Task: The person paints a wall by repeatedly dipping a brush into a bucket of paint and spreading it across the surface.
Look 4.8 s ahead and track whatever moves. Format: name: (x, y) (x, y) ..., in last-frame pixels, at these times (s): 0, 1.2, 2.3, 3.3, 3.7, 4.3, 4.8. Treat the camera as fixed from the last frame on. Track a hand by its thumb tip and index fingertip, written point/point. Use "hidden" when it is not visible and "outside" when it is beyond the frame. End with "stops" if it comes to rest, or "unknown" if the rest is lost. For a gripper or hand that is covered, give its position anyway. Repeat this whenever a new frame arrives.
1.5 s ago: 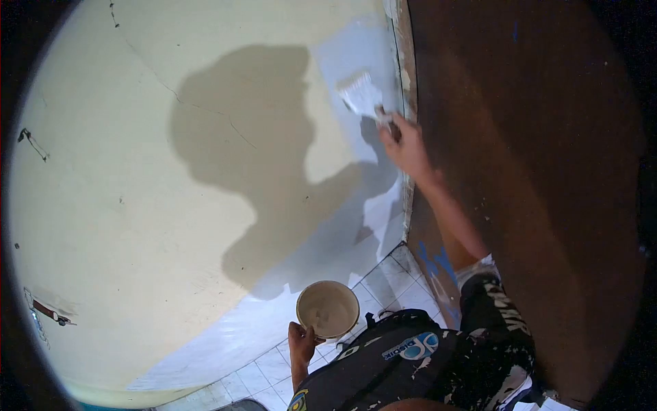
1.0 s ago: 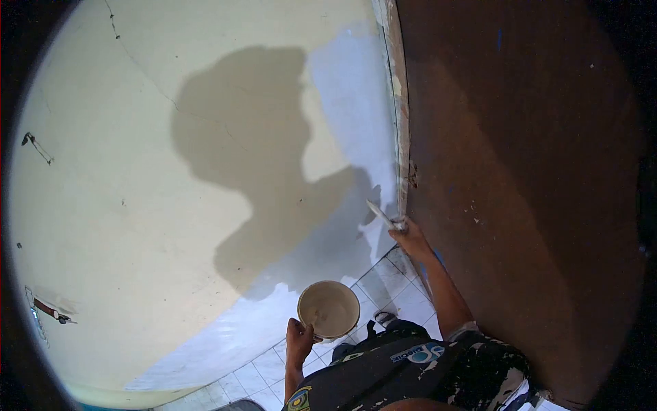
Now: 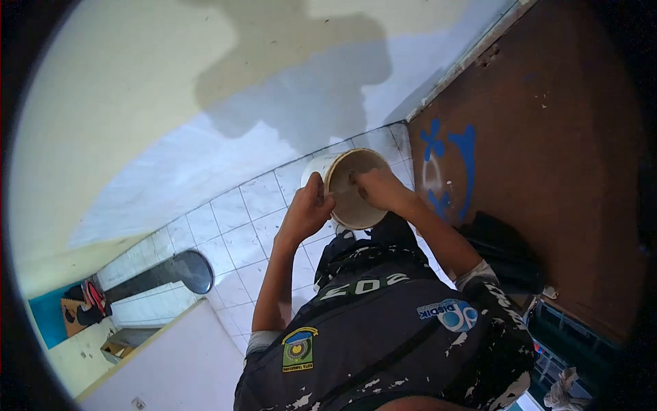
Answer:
white paintbrush: (352, 182) (377, 183) outside outside outside (491, 26) hidden
small white paint bucket: (351, 188) (331, 195) (378, 143) (385, 134) (381, 136) (394, 128) (391, 132)
left hand: (332, 198)/(322, 192) (310, 213)/(297, 210) (356, 155)/(343, 159) (365, 145)/(353, 148) (360, 147)/(348, 150) (373, 136)/(361, 138) (371, 142)/(359, 144)
right hand: (365, 191)/(355, 181) (407, 193)/(393, 191) (521, 25)/(519, 12) (512, 14)/(509, 4) outside (498, 41)/(496, 34) unknown

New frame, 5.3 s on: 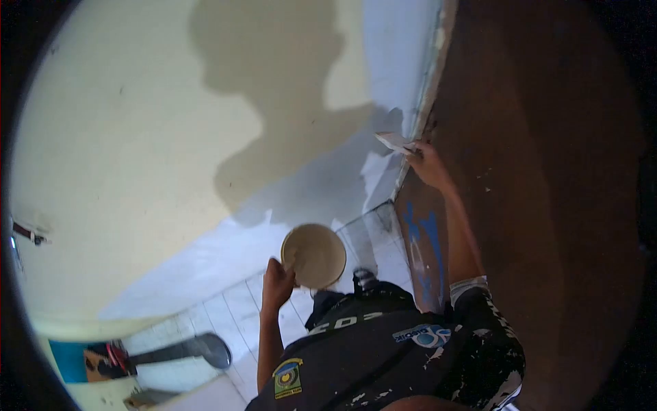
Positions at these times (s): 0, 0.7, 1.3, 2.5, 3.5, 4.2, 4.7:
white paintbrush: (395, 144) (308, 274) (292, 303) (282, 242) (366, 72) (372, 126) (365, 43)
small white paint bucket: (313, 256) (296, 279) (272, 308) (264, 298) (296, 273) (305, 272) (307, 263)
left hand: (294, 268)/(281, 271) (284, 288)/(276, 284) (263, 316)/(256, 311) (251, 309)/(244, 310) (275, 290)/(267, 292) (288, 284)/(280, 288) (287, 278)/(278, 281)
right hand: (409, 155)/(407, 144) (315, 282)/(310, 271) (295, 303)/(294, 295) (307, 262)/(298, 263) (380, 97)/(379, 77) (381, 146)/(380, 130) (385, 60)/(381, 49)

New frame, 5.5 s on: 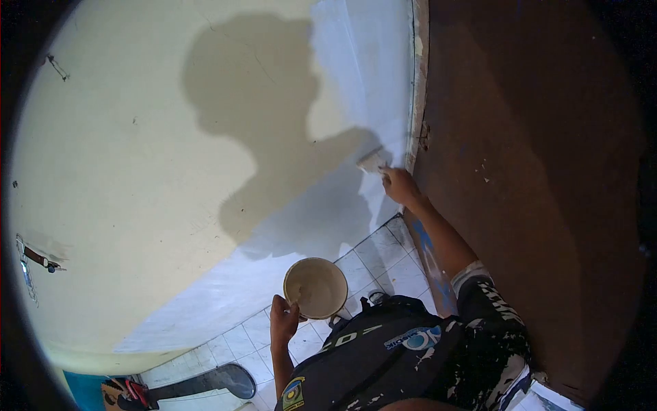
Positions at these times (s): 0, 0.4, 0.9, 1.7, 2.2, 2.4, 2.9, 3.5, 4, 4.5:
white paintbrush: (375, 163) (352, 75) (365, 112) (350, 53) (373, 185) (376, 163) (370, 59) (374, 154) (316, 9) (364, 160)
right hand: (384, 179)/(383, 172) (372, 90)/(365, 75) (377, 135)/(377, 121) (379, 83)/(373, 67) (380, 197)/(379, 188) (384, 173)/(384, 165) (389, 89)/(388, 74) (384, 164)/(384, 158) (341, 37)/(341, 24) (373, 180)/(373, 169)

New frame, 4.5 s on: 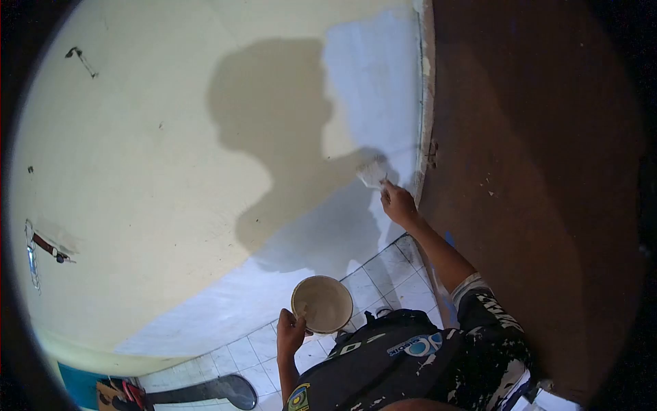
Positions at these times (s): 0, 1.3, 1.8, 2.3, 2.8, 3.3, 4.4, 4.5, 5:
white paintbrush: (375, 176) (337, 324) (319, 358) (302, 378) (298, 378) (294, 385) (342, 253) (346, 223) (315, 76)
small white paint bucket: (322, 304) (327, 320) (312, 352) (292, 381) (277, 392) (275, 390) (323, 323) (325, 318) (323, 309)
left hand: (303, 318)/(294, 319) (307, 331)/(297, 332) (295, 360)/(286, 357) (283, 388)/(276, 382) (270, 400)/(263, 395) (269, 397)/(264, 394) (304, 337)/(295, 338) (307, 332)/(297, 333) (306, 324)/(298, 327)
right hand: (383, 195)/(383, 184) (355, 328)/(348, 318) (333, 370)/(331, 355) (314, 384)/(308, 377) (308, 384)/(300, 377) (305, 386)/(299, 378) (365, 272)/(360, 266) (366, 246)/(362, 239) (339, 104)/(332, 82)

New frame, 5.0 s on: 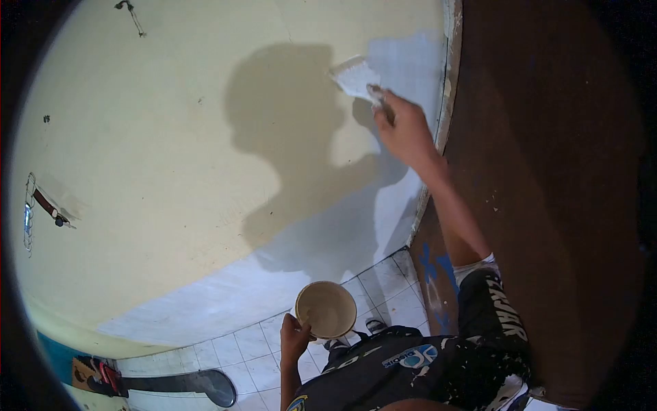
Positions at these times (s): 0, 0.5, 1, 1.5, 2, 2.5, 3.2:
white paintbrush: (360, 82) (368, 74) (375, 182) (369, 116) (372, 171) (373, 168) (374, 181)
right hand: (379, 111)/(374, 90) (388, 105)/(383, 82) (384, 202)/(382, 186) (386, 132)/(382, 119) (378, 196)/(377, 177) (382, 177)/(383, 170) (380, 203)/(379, 186)

